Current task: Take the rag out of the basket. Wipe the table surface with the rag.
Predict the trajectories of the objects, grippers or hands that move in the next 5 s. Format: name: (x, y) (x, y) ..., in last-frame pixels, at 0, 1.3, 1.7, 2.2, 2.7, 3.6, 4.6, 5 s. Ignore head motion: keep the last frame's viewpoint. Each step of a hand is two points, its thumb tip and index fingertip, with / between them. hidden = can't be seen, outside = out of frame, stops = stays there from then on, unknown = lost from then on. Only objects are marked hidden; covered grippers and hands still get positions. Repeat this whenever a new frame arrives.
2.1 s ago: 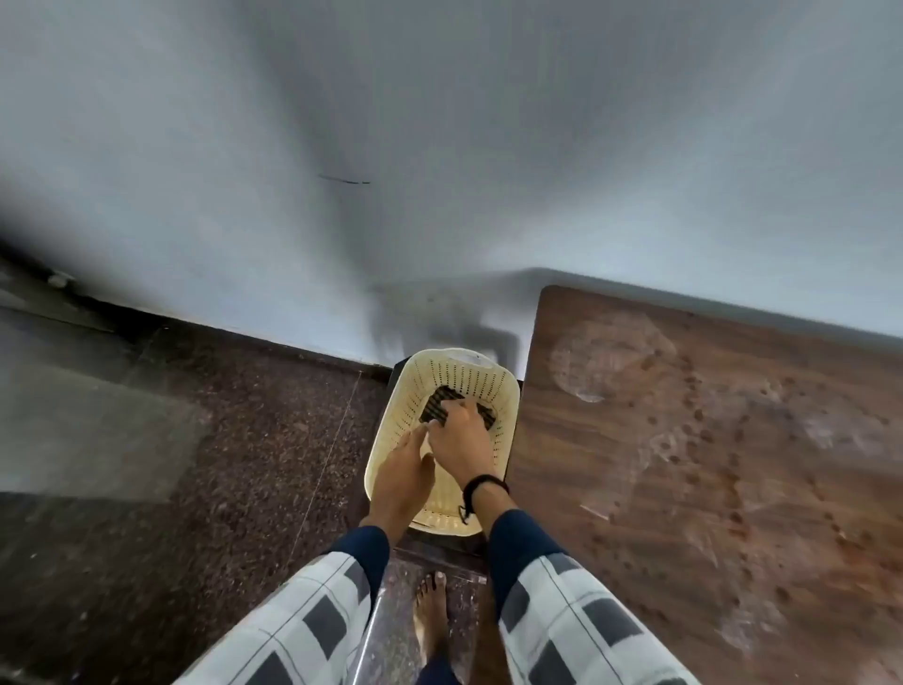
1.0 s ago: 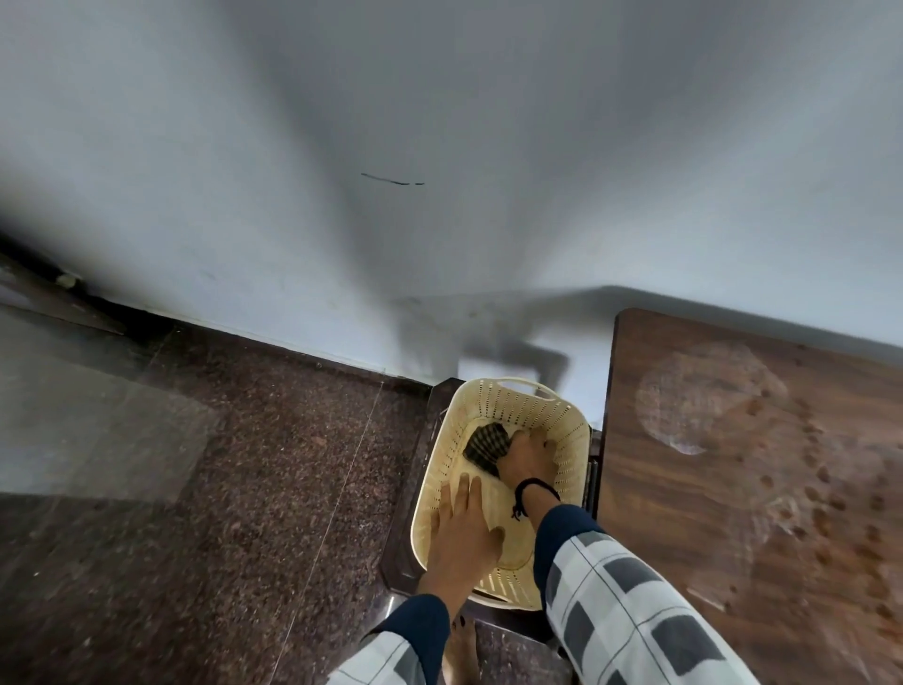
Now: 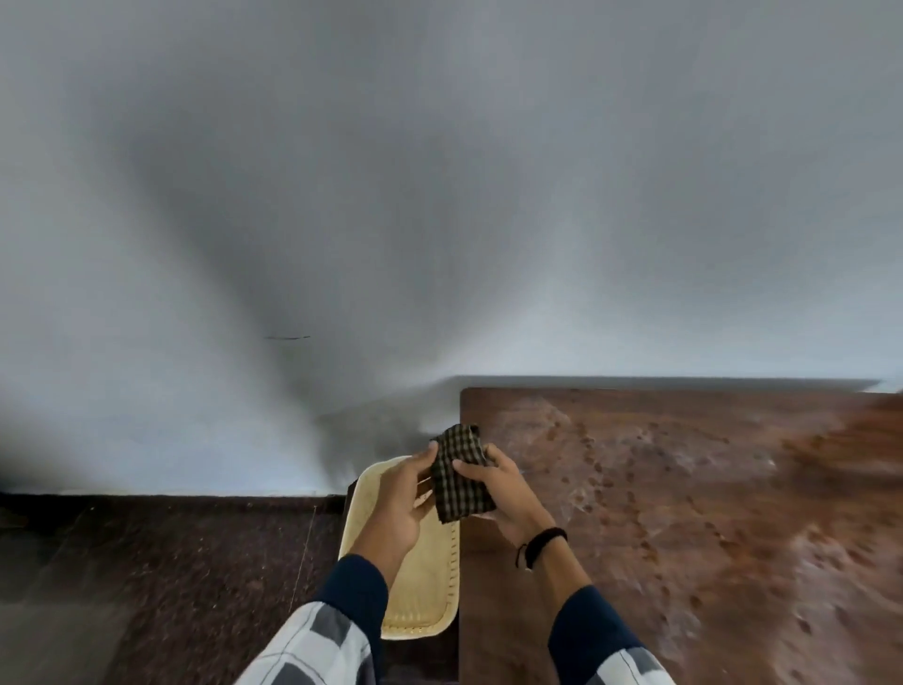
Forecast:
dark checkered rag: (461, 473) (593, 509) (541, 458) (526, 467) (489, 439) (464, 421) (477, 419) (475, 425)
left hand: (439, 451)/(441, 458) (544, 546)/(508, 491) (549, 583)/(505, 512) (531, 598)/(504, 508) stops
right hand: (453, 466)/(457, 455) (594, 523)/(582, 509) (569, 481)/(540, 443) (534, 490)/(519, 459) (492, 454)/(477, 429) (472, 436)/(454, 416) (485, 430)/(467, 410) (485, 437)/(468, 415)

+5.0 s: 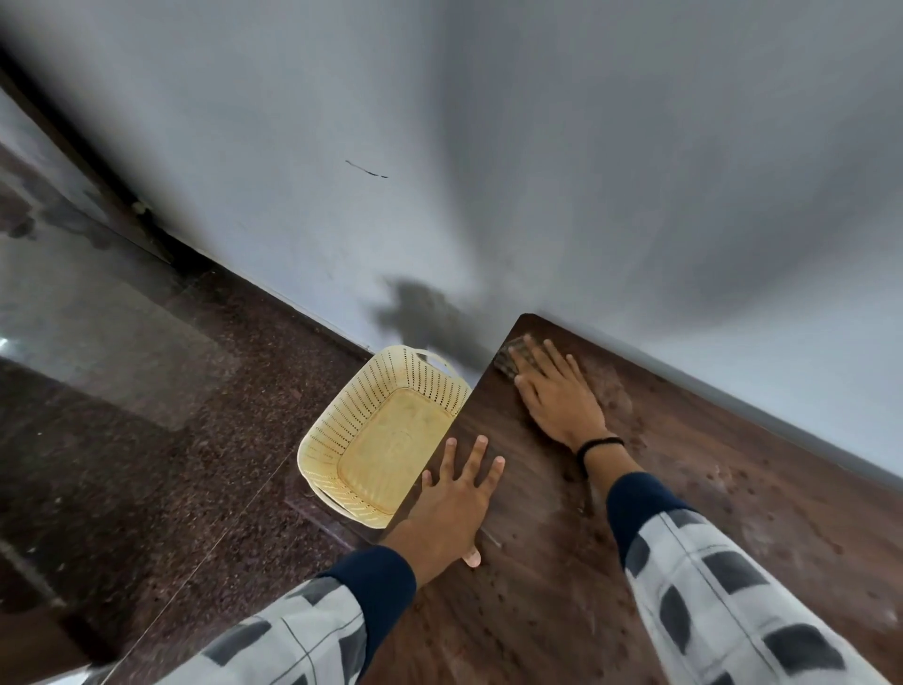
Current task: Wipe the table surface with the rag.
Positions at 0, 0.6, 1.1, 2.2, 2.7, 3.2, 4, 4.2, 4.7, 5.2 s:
dark checkered rag: (519, 360) (510, 373) (490, 412) (469, 425) (460, 444) (560, 406) (562, 432) (565, 425) (589, 415) (585, 405)
left hand: (470, 560)/(497, 455) (476, 561)/(497, 455) (447, 584)/(475, 469) (521, 674)/(551, 566) (521, 681)/(550, 569) outside/(549, 568) (479, 599)/(515, 500) (480, 598)/(516, 499) (506, 482)/(525, 417) (500, 394)/(544, 334)
right hand: (522, 378)/(517, 345) (509, 392)/(504, 359) (498, 428)/(484, 393) (474, 448)/(460, 412) (468, 469)/(450, 433) (556, 426)/(557, 391) (549, 455)/(557, 418) (561, 449)/(564, 412) (572, 434)/(583, 404) (566, 417)/(588, 389)

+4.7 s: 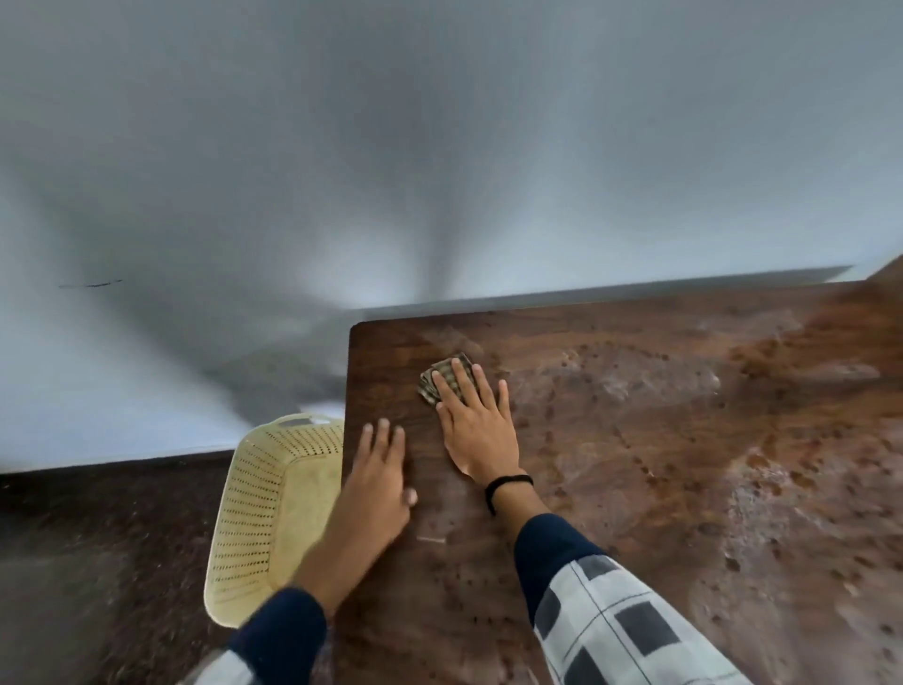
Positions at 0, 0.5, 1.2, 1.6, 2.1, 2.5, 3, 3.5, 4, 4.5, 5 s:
dark checkered rag: (449, 380) (441, 374) (434, 315) (479, 317) (494, 335) (435, 400) (426, 431) (440, 448) (410, 464) (446, 480) (390, 504)
left hand: (416, 484)/(397, 418) (369, 413)/(374, 336) (373, 413)/(376, 335) (375, 411)/(377, 334) (373, 416)/(380, 333) (366, 387)/(381, 332) (381, 413)/(375, 341) (382, 427)/(438, 369) (382, 431)/(443, 380) stops
right hand: (445, 405)/(440, 373) (432, 394)/(435, 359) (423, 330)/(433, 303) (466, 329)/(478, 303) (481, 349)/(494, 322) (430, 427)/(431, 392) (413, 459)/(423, 420) (424, 474)/(441, 437) (392, 491)/(408, 451) (424, 505)/(442, 466) (364, 541)/(382, 495)

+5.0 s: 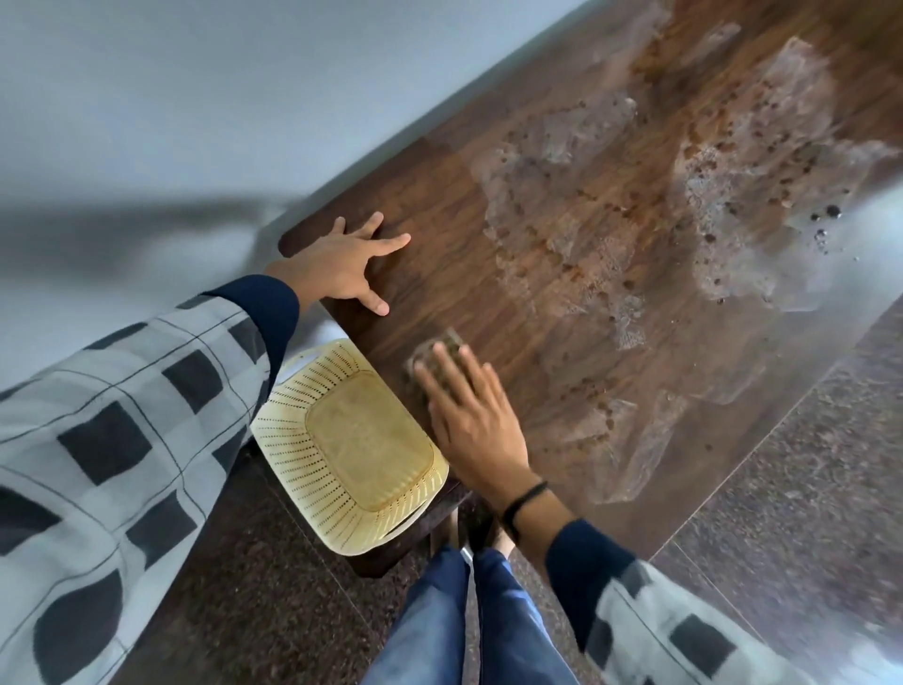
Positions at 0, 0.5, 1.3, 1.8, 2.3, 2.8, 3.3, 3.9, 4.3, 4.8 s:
dark checkered rag: (439, 363) (507, 340) (485, 408) (533, 416) (501, 453) (523, 511) (552, 479) (591, 537) (566, 521) (607, 443)
left hand: (380, 317)/(406, 236) (415, 355)/(460, 278) (415, 356)/(459, 279) (417, 355)/(458, 277) (416, 354)/(456, 276) (418, 353)/(457, 277) (470, 421)/(500, 321) stops
right hand: (438, 404)/(427, 361) (505, 373)/(505, 332) (490, 445)/(476, 403) (532, 452)/(533, 408) (501, 495)/(492, 449) (534, 558)/(515, 513) (553, 523)/(547, 475) (608, 578)/(584, 535) (584, 561)/(558, 521) (619, 477)/(600, 433)

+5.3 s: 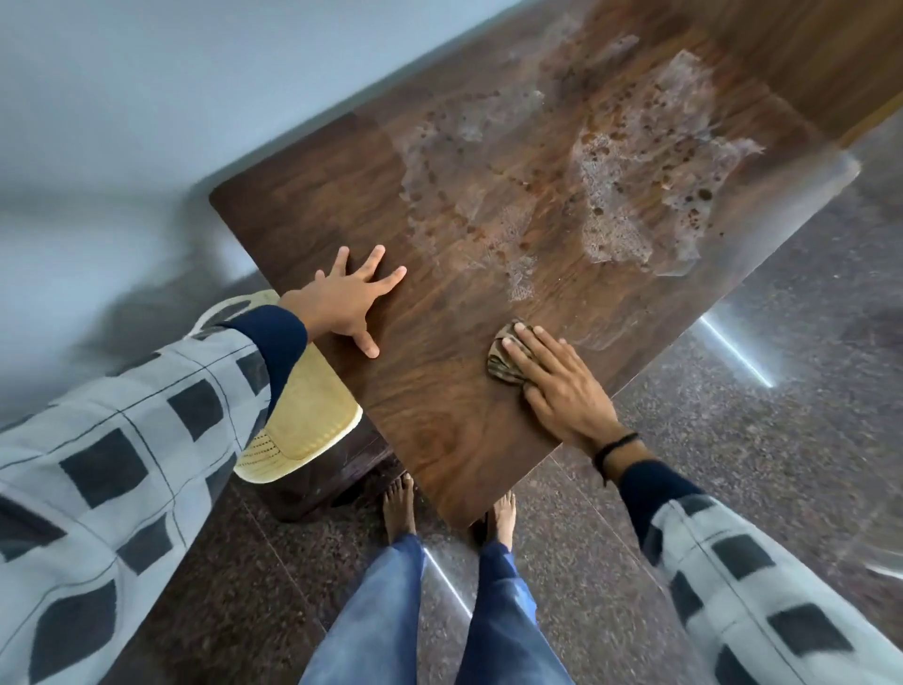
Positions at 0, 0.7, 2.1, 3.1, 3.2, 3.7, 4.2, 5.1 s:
dark checkered rag: (515, 354) (493, 439) (470, 286) (465, 316) (467, 345) (473, 331) (445, 266) (428, 263)
left hand: (374, 358)/(402, 269) (391, 377)/(395, 280) (390, 378)/(396, 277) (390, 376)/(391, 276) (391, 375)/(390, 275) (394, 373)/(374, 267) (394, 369)/(352, 265) (374, 299)/(314, 220)
right hand: (531, 386)/(509, 340) (527, 451)/(474, 426) (482, 304)/(459, 270) (455, 321)/(441, 286) (465, 363)/(436, 334) (484, 342)/(442, 333) (453, 271)/(414, 263) (442, 271)/(403, 266)

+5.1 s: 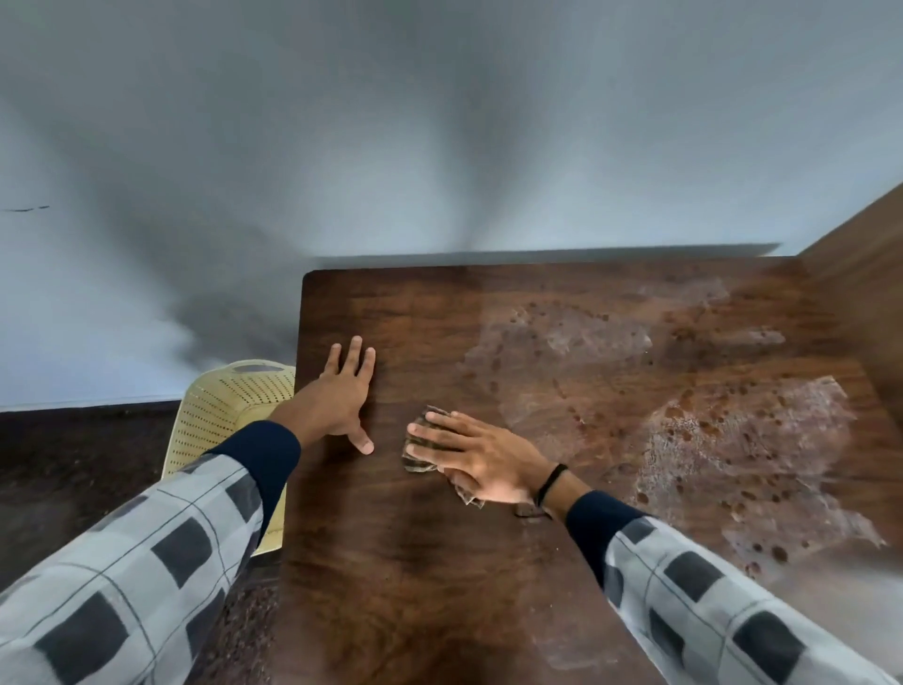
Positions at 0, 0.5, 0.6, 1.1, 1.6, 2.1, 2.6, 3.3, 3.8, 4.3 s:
dark checkered rag: (437, 451) (447, 404) (462, 367) (463, 364) (454, 331) (463, 285) (461, 310) (473, 364) (492, 386) (503, 408)
left hand: (368, 454)/(367, 348) (367, 454)/(369, 350) (367, 456)/(367, 351) (377, 445)/(371, 346) (398, 412)/(381, 317) stops
right hand: (447, 466)/(412, 441) (463, 414)/(426, 386) (466, 373)/(447, 341) (470, 373)/(448, 340) (458, 339)/(436, 305) (461, 286)/(451, 258) (458, 316)/(447, 285) (486, 374)/(453, 343) (503, 397)/(477, 361) (505, 414)/(497, 374)

